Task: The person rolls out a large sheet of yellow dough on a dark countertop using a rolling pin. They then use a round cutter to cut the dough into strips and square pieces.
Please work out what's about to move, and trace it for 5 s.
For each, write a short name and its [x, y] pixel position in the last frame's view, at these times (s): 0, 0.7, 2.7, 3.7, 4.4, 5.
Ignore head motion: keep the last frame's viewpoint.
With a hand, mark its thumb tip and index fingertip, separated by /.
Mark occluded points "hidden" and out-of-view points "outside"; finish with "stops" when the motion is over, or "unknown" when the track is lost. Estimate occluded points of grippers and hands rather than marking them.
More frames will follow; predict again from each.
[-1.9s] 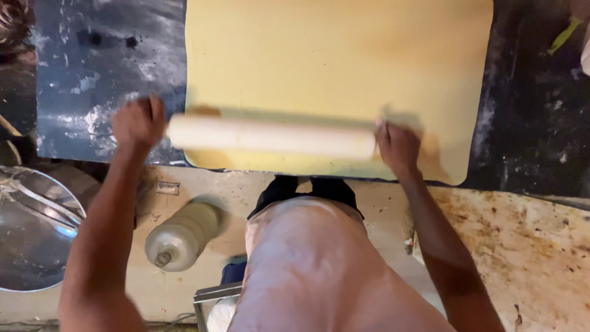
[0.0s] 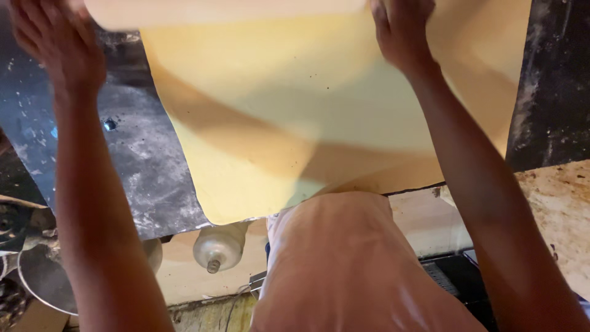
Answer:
white rolling pin: [226, 9] [252, 181] [306, 40] [308, 120] [306, 244] [362, 197]
left hand: [76, 18]/outside [127, 199]/[119, 185] [161, 72]/[142, 30] [188, 127]/[180, 100] [201, 264]/[203, 247] [255, 222]/[260, 206]
right hand: [382, 21]/[387, 7] [373, 176]/[373, 165] [426, 60]/[442, 32] [415, 143]/[432, 111] [413, 239]/[413, 221] [465, 184]/[466, 165]

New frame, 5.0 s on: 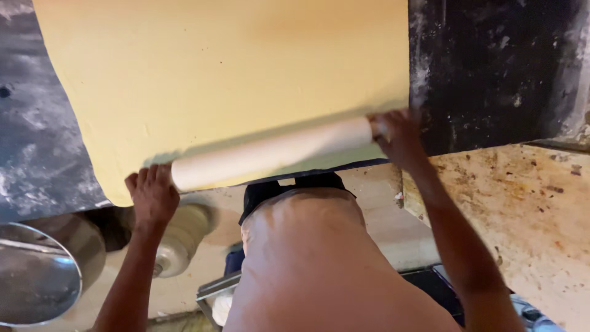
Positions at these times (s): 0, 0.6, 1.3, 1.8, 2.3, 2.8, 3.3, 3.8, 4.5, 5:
white rolling pin: [272, 154] [282, 151] outside [262, 52] [308, 159] [316, 59] outside [297, 83] [243, 73] outside
left hand: [164, 184]/[168, 166] [175, 174]/[181, 156] outside [148, 90]/[138, 63] [194, 179]/[200, 165] [186, 88]/[191, 66] [173, 2]/outside [182, 90]/[184, 75] [132, 96]/[127, 88] [113, 46]/[98, 6]
right hand: [373, 139]/[370, 119] [386, 141]/[383, 122] outside [379, 65]/[384, 39] [416, 154]/[414, 134] [436, 59]/[437, 42] outside [405, 95]/[404, 75] [360, 61]/[359, 42] outside

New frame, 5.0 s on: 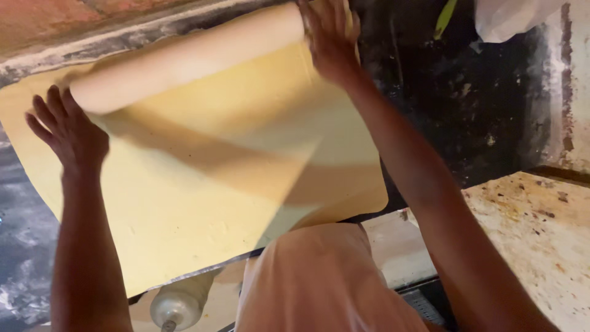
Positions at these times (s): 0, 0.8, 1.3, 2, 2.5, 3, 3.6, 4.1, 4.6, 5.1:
white rolling pin: [188, 59] [223, 149] [243, 195] [313, 206] [261, 67] [275, 51] [327, 211] [341, 264] [311, 245] [286, 224]
left hand: [84, 127]/[64, 93] [154, 209]/[122, 188] [139, 232]/[134, 232] [206, 233]/[206, 219] [149, 134]/[145, 107] [152, 118]/[155, 94] [208, 239]/[213, 244] [227, 265]/[222, 273] [193, 264]/[194, 265] [168, 238]/[170, 250]
right hand: [313, 34]/[308, 1] [334, 135]/[337, 112] [348, 137]/[360, 150] [414, 160]/[418, 168] unknown

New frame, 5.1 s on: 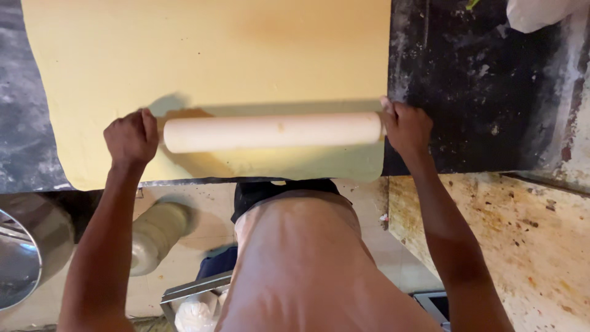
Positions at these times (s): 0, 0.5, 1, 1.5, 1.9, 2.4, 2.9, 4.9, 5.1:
white rolling pin: [273, 132] [277, 180] [260, 162] [241, 123] [248, 174] [219, 152] [196, 113] outside outside
left hand: [149, 113]/[150, 130] [157, 166]/[154, 178] [144, 156]/[146, 165] [112, 112]/[118, 126] [128, 162]/[131, 175] [95, 148]/[99, 157] [62, 95]/[70, 115] outside outside
right hand: [385, 103]/[389, 112] [375, 143]/[385, 159] [360, 124]/[365, 135] [346, 85]/[353, 99] [347, 136]/[356, 149] [321, 113]/[329, 127] [305, 84]/[316, 97] unknown

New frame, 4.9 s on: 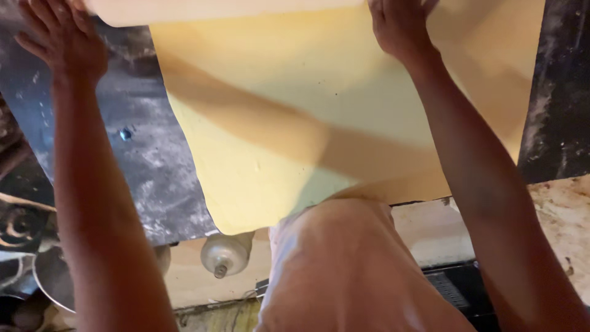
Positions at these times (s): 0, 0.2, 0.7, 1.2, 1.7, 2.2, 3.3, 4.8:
white rolling pin: [226, 8] [242, 41] [246, 167] [284, 255] [215, 262] [128, 271] [128, 223] [232, 121]
left hand: [84, 11]/outside [100, 71]/[70, 40] [124, 193]/[114, 176] [237, 328]/[230, 317] outside outside [149, 315]/[133, 311] [101, 154]/[97, 127]

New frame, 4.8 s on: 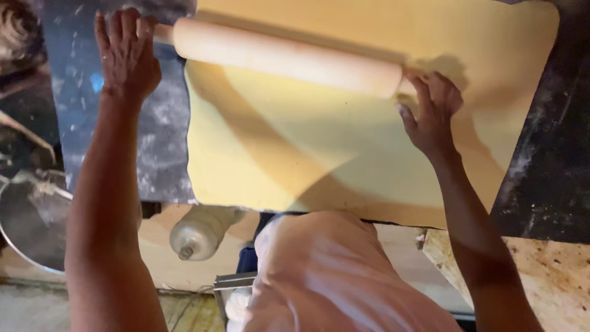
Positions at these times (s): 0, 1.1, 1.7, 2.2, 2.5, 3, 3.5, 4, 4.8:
white rolling pin: [288, 58] [314, 210] [332, 230] [356, 209] [352, 222] [364, 77] outside [338, 134] [347, 129]
left hand: [142, 57]/[147, 27] [200, 203]/[208, 186] [228, 226]/[234, 213] [248, 194]/[257, 184] [245, 211]/[253, 200] [247, 64]/[250, 54] outside [221, 127]/[223, 103] [239, 110]/[240, 98]
right hand: [399, 108]/[412, 78] [417, 231]/[425, 215] [431, 243]/[436, 226] [454, 230]/[461, 214] [454, 245]/[460, 228] [473, 110]/[485, 89] [499, 53]/[528, 24] [445, 177]/[460, 157] [457, 157]/[462, 135]

